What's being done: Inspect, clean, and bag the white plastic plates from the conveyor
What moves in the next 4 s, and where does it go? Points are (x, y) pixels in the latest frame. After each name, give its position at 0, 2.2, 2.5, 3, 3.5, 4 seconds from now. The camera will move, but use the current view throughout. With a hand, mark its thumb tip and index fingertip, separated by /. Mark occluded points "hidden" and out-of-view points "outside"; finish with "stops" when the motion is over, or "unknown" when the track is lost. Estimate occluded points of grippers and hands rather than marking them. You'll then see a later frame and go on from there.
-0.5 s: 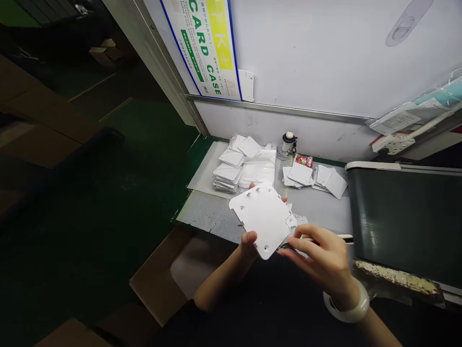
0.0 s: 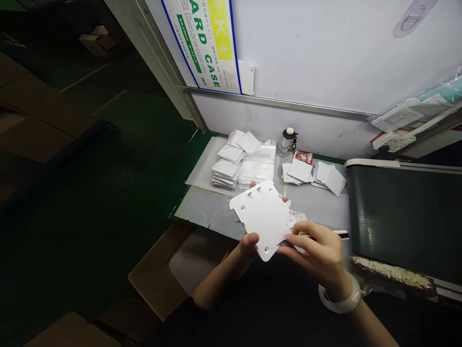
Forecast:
white plastic plate: (262, 219) hidden hidden (220, 195) (241, 198) (255, 200)
thin metal trimming knife: (290, 243) (294, 229) (300, 227) (326, 227) (338, 225) (316, 245)
right hand: (280, 248)/(288, 241) (289, 229)/(292, 233) (287, 227)/(293, 228) (311, 216)/(315, 221) (335, 223)/(335, 220) (299, 233)/(308, 228)

